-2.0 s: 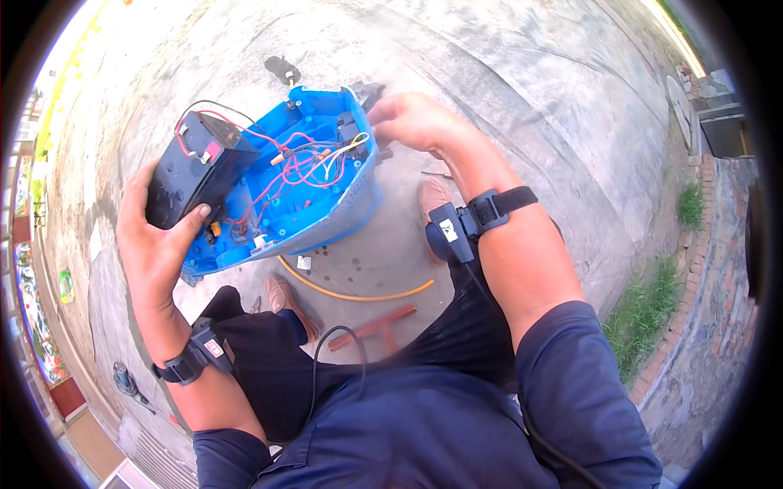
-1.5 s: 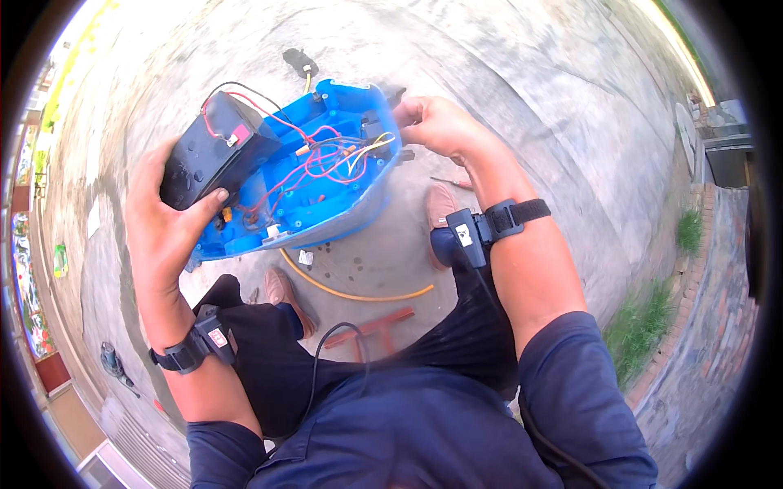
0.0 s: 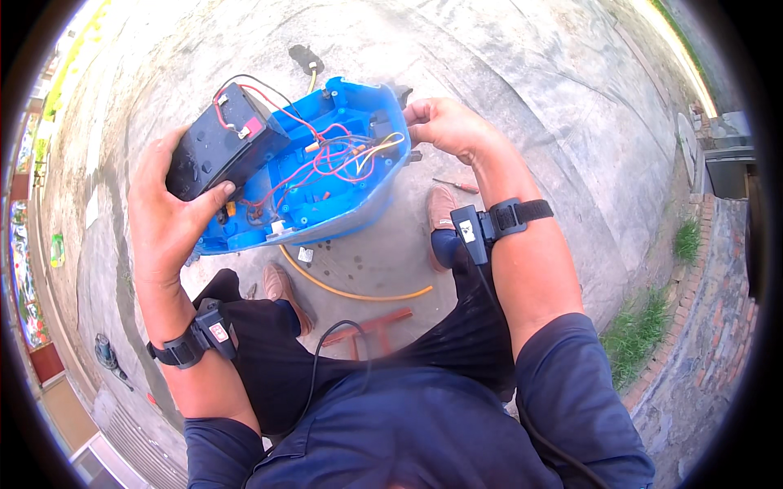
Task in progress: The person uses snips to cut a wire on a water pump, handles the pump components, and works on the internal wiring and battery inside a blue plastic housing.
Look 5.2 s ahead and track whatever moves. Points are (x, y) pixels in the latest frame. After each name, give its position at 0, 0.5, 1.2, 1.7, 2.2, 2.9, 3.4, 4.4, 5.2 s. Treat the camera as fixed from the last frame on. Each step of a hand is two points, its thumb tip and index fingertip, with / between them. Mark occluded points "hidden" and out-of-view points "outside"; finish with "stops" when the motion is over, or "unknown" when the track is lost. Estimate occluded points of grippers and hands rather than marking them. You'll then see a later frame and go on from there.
black battery: (225, 143) (226, 142) (226, 141) (233, 140) (236, 138) (234, 136) (236, 128) (233, 130) (231, 135)
blue plastic housing: (316, 174) (316, 173) (316, 173) (316, 173) (316, 173) (313, 173) (288, 184) (286, 191) (283, 193)
left hand: (220, 188)/(189, 131) (219, 189)/(189, 131) (221, 188)/(191, 131) (221, 191)/(195, 127) (226, 189)/(201, 128) (227, 184)/(199, 123) (230, 173)/(199, 117) (230, 173)/(200, 133) (239, 171)/(204, 129)
right hand: (403, 141)/(397, 132) (405, 134)/(399, 133) (406, 140)/(399, 132) (432, 146)/(418, 128) (418, 163)/(410, 150) (428, 155)/(419, 145) (383, 157)/(354, 82) (383, 123)/(362, 72) (376, 143)/(353, 71)

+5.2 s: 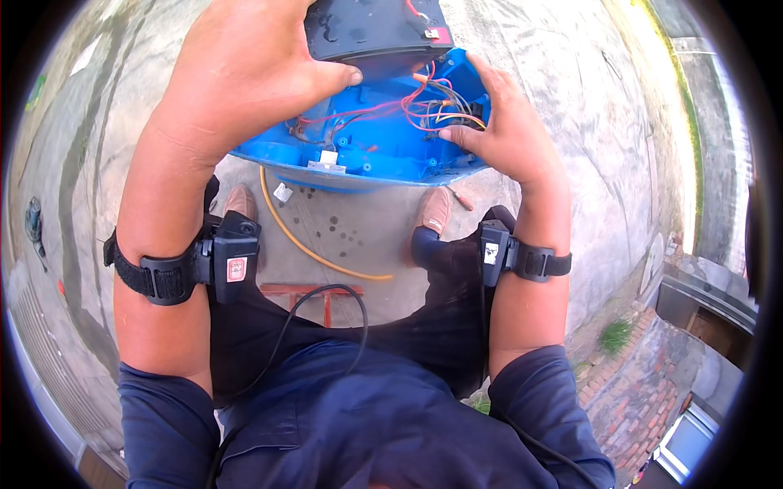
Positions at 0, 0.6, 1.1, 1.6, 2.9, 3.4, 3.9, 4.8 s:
left hand: (357, 74)/(345, 3) (347, 70)/(336, 8) (348, 68)/(334, 6) (344, 75)/(342, 2) (325, 76)/outside stops
right hand: (454, 130)/(473, 57) (467, 128)/(475, 64) (482, 130)/(485, 115) (486, 135)/(489, 126) stops

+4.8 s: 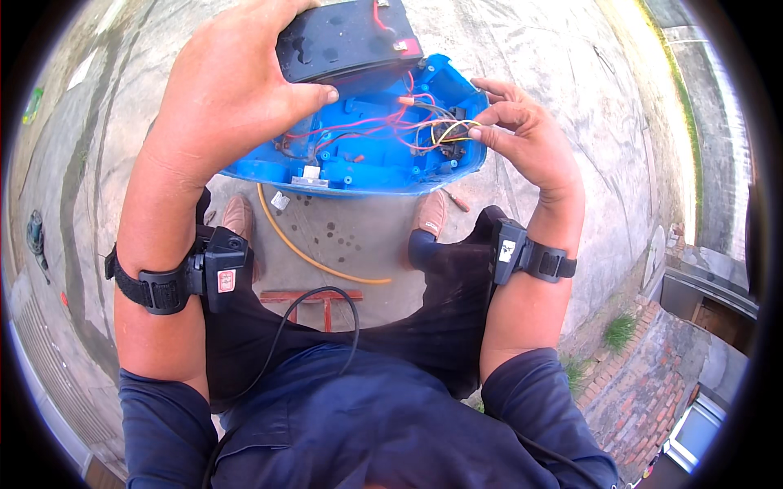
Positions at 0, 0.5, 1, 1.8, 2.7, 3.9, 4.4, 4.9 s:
blue plastic housing: (355, 134) (355, 134) (355, 134) (355, 134) (355, 134) (342, 140) (338, 142) (335, 144)
bundle of red, yellow and black wires: (425, 126) (424, 125) (423, 126) (423, 126) (420, 124) (421, 112) (417, 120) (408, 120)
left hand: (309, 90)/(320, 7) (309, 89)/(320, 8) (309, 90)/(321, 9) (311, 90)/(320, 8) (312, 81)/(316, 3) (324, 80)/(308, 21) (331, 87)/(312, 20) (333, 84)/(315, 11)
right hand: (473, 136)/(475, 126) (473, 136)/(476, 130) (472, 136)/(475, 131) (471, 137)/(476, 131) (476, 150)/(474, 140) (456, 137)/(448, 132) (448, 153)/(441, 141) (411, 101)/(433, 90)

